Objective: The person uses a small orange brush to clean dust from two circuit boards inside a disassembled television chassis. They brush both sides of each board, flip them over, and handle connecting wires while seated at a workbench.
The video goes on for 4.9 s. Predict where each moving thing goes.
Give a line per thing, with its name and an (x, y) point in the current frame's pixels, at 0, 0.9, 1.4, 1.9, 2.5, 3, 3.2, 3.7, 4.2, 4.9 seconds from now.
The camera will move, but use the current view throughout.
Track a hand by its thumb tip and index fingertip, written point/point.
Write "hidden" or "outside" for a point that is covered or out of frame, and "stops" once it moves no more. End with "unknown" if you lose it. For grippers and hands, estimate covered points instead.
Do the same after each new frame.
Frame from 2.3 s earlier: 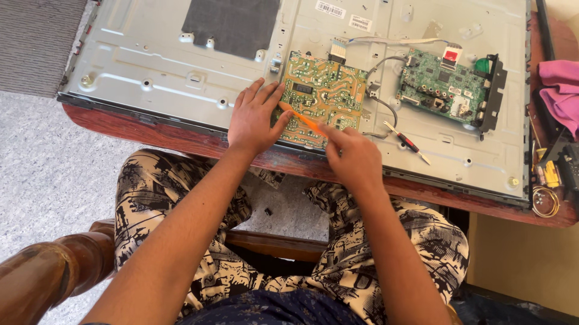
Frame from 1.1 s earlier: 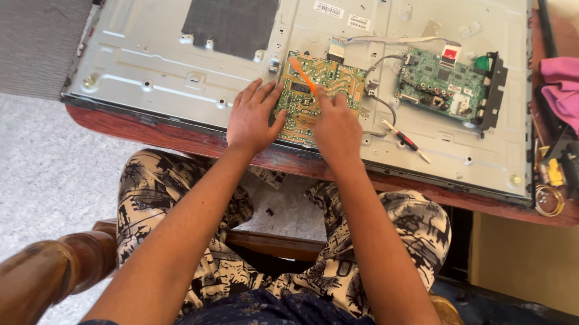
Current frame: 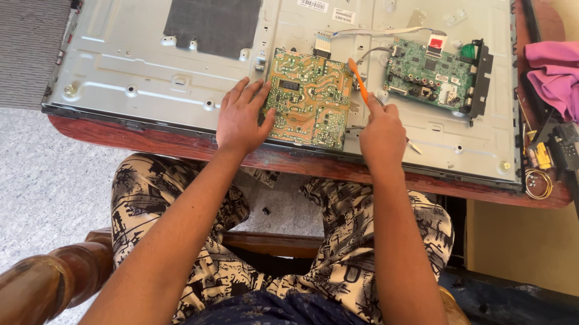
orange toothbrush: (363, 88) (362, 125) (365, 102) (347, 97) (349, 98) (340, 136) (358, 113) (351, 111) (356, 116) (352, 135)
right hand: (375, 122)/(371, 95) (386, 142)/(374, 123) (388, 132)/(374, 108) (366, 119)/(358, 100) (371, 109)/(364, 97) (373, 138)/(357, 131) (387, 124)/(375, 115) (384, 124)/(369, 115) (392, 132)/(375, 121) (387, 138)/(372, 130)

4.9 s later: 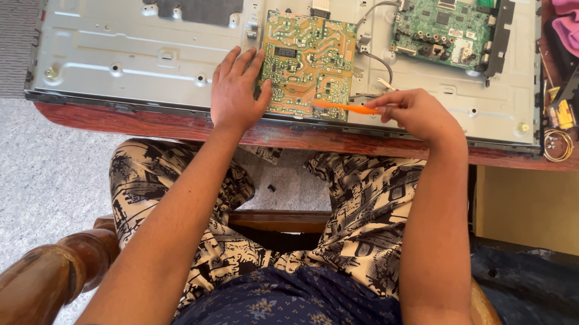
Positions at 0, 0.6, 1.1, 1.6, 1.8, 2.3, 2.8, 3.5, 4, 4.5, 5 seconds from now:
orange toothbrush: (353, 108) (353, 109) (370, 92) (360, 125) (378, 93) (352, 128) (374, 106) (378, 98) (355, 78) (315, 64) (301, 62)
right hand: (391, 109)/(375, 101) (392, 108)/(376, 100) (405, 108)/(388, 97) (402, 120)/(385, 113) (411, 111)/(394, 98) (397, 122)/(376, 115) (409, 117)/(392, 111) (411, 110)/(396, 99) (389, 93)/(372, 79) (345, 77)/(329, 65) (330, 75)/(312, 64)

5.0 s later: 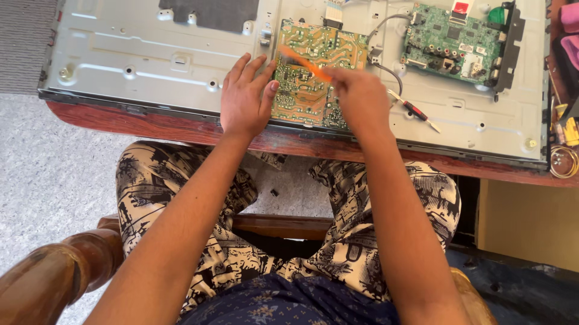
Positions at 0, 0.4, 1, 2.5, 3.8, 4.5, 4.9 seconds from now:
orange toothbrush: (312, 68) (324, 80) (381, 72) (367, 40) (345, 88) (318, 79) (303, 67)
brown and green power circuit board: (318, 75) (318, 75) (318, 75) (317, 78) (309, 91) stops
left hand: (276, 80)/(273, 62) (277, 82)/(272, 63) (275, 85)/(271, 61) (274, 85)/(278, 57) (288, 144)/(275, 78) (292, 116)/(268, 66) (294, 135)/(282, 80)
right hand: (341, 82)/(323, 70) (355, 92)/(344, 81) (401, 95)/(391, 81) (365, 78)/(364, 83) (368, 103)/(366, 89) (335, 94)/(332, 82) (323, 87)/(317, 74)

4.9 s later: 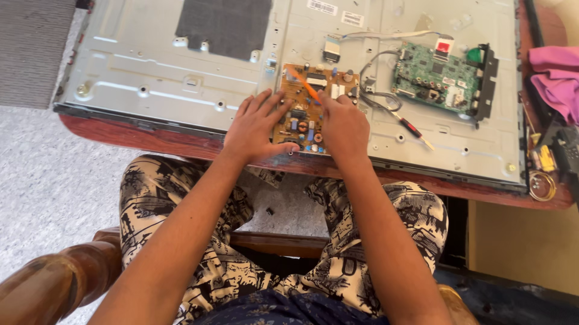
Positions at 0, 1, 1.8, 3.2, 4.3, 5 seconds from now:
orange toothbrush: (309, 88) (351, 89) (359, 91) (366, 113) (347, 111) (315, 117)
left hand: (299, 151)/(288, 100) (302, 147)/(291, 98) (298, 142)/(287, 95) (297, 142)/(285, 96) (297, 142)/(281, 88) (297, 143)/(280, 87)
right hand: (327, 107)/(321, 95) (374, 104)/(368, 95) (377, 110)/(372, 97) (389, 126)/(378, 112) (370, 118)/(360, 111) (344, 123)/(331, 113)

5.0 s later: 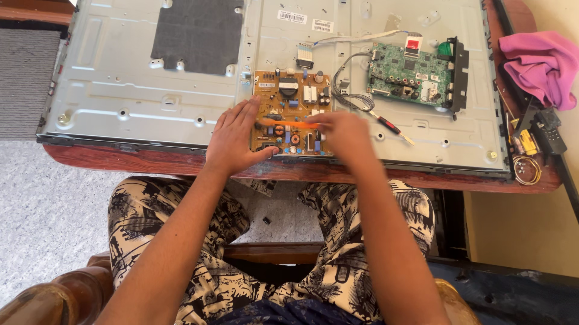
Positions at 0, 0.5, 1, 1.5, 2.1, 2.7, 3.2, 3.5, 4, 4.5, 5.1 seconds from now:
orange toothbrush: (294, 124) (300, 128) (300, 137) (314, 143) (316, 148) (329, 137) (332, 128) (323, 119) (309, 117) (321, 133) (342, 140)
left hand: (278, 151)/(256, 97) (277, 151)/(257, 97) (277, 151)/(257, 97) (277, 151)/(258, 99) (275, 150)/(265, 106) stops
right hand: (322, 127)/(309, 119) (330, 133)/(319, 124) (327, 141)/(315, 132) (343, 146)/(332, 137) (344, 148)/(332, 139) (359, 138)/(348, 129) (359, 135)/(347, 125) (345, 130)/(337, 120) (333, 128)/(325, 119) (349, 141)/(340, 132) (371, 147)/(355, 135)

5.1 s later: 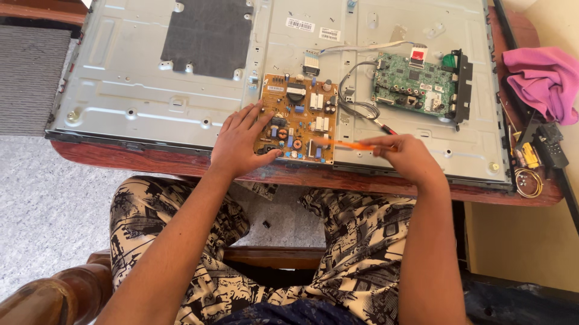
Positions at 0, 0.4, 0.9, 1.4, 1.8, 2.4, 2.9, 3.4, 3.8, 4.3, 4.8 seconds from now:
orange toothbrush: (349, 145) (364, 164) (373, 145) (364, 143) (370, 137) (385, 153) (408, 159) stops
left hand: (280, 153)/(271, 112) (280, 153)/(272, 111) (280, 153)/(272, 112) (280, 153)/(271, 111) (280, 153)/(270, 111) (281, 155)/(272, 113) (283, 151)/(275, 109) (349, 127)/(338, 114) (334, 96)/(330, 91) (346, 93)/(344, 85) (353, 67)/(353, 71)
right hand: (377, 153)/(362, 141) (389, 167)/(377, 156) (410, 161)/(390, 149) (394, 155)/(382, 146) (392, 149)/(386, 136) (402, 152)/(403, 140) (363, 110)/(373, 91) (343, 109)/(338, 95) (338, 127)/(340, 113) (329, 137)/(324, 116) (372, 121)/(378, 102)

